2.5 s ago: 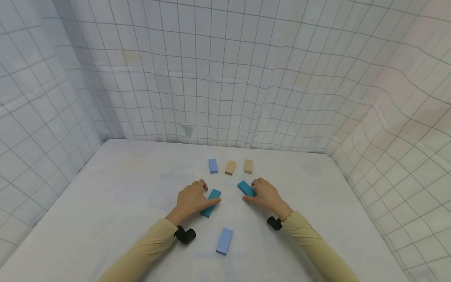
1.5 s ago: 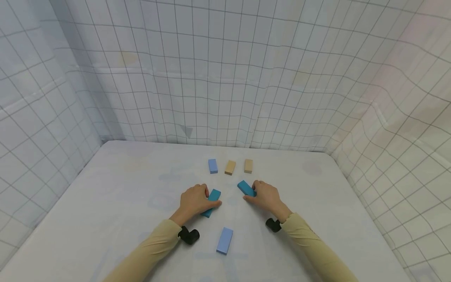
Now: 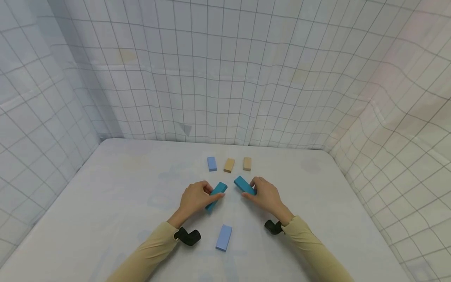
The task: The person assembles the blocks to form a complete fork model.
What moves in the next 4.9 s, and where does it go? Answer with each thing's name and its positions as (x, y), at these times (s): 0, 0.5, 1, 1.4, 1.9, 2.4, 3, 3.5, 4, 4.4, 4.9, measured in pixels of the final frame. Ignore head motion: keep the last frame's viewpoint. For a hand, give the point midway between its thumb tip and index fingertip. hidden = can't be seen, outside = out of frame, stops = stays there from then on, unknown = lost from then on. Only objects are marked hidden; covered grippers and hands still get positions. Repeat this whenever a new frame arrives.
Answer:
long teal block: (216, 197) (221, 194) (224, 195) (226, 199) (220, 202) (221, 205) (222, 204) (223, 205) (225, 203) stops
long teal block: (245, 186) (246, 185) (248, 184) (248, 183) (246, 184) (244, 184) (245, 184) (244, 184) (242, 181) (238, 180) (233, 179)
left hand: (211, 195) (217, 193) (220, 195) (221, 197) (216, 195) (218, 200) (218, 201) (219, 207) (221, 206) (223, 208) (225, 207)
right hand: (240, 192) (240, 189) (241, 187) (242, 186) (240, 187) (238, 187) (239, 188) (238, 187) (233, 183) (229, 181) (224, 180)

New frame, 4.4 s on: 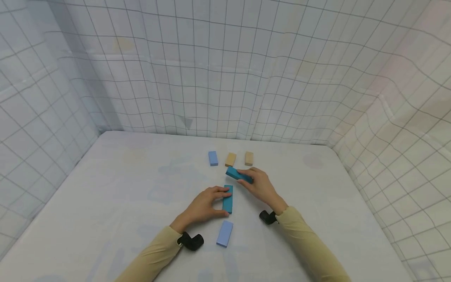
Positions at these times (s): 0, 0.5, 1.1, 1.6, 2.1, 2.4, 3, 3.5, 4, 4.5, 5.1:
long teal block: (240, 175) (235, 174) (234, 175) (232, 178) stops

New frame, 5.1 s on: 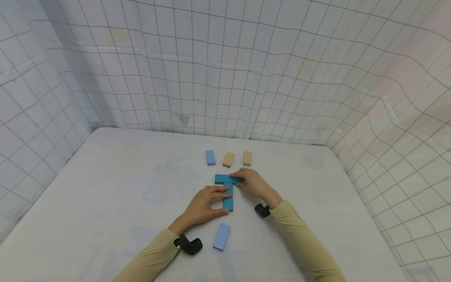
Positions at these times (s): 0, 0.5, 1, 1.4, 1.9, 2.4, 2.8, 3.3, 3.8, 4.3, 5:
right hand: (226, 180) (226, 180) (226, 180) (226, 180) (226, 180) (226, 180) (226, 181) (226, 179) (228, 179) (229, 190) (220, 225)

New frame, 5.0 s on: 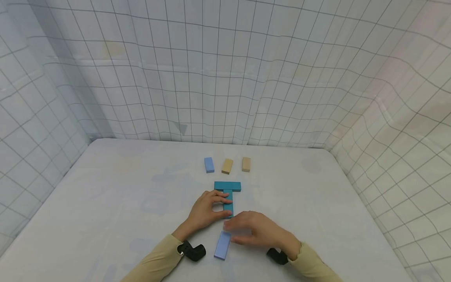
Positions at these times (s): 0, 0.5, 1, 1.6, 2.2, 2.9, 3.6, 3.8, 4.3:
light blue block: (222, 245) (223, 245) (227, 242) (228, 241) (228, 240) (229, 235) (229, 232) stops
right hand: (221, 234) (222, 249) (225, 246) (222, 246) (221, 248) (222, 241) (223, 238) stops

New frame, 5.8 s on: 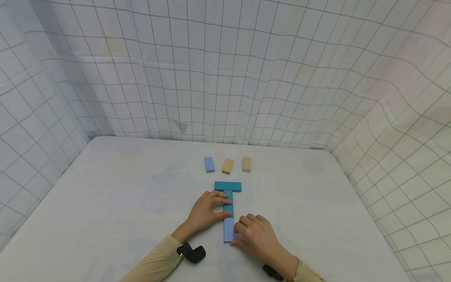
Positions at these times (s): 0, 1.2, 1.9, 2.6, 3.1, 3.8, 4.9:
left hand: (225, 209) (225, 212) (224, 215) (227, 218) stops
right hand: (227, 238) (229, 240) (230, 241) (230, 241) (229, 242) (241, 198) (240, 172)

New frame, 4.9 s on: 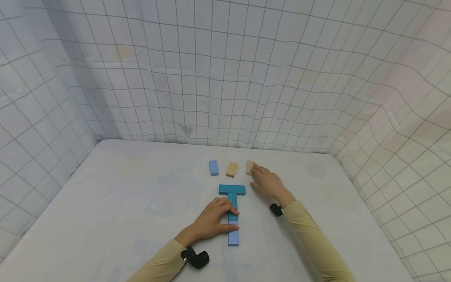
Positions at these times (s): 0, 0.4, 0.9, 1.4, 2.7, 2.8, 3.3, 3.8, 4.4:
small natural wood block: (250, 168) (250, 169) (249, 173) (248, 174) (248, 174) (248, 174) (248, 176) stops

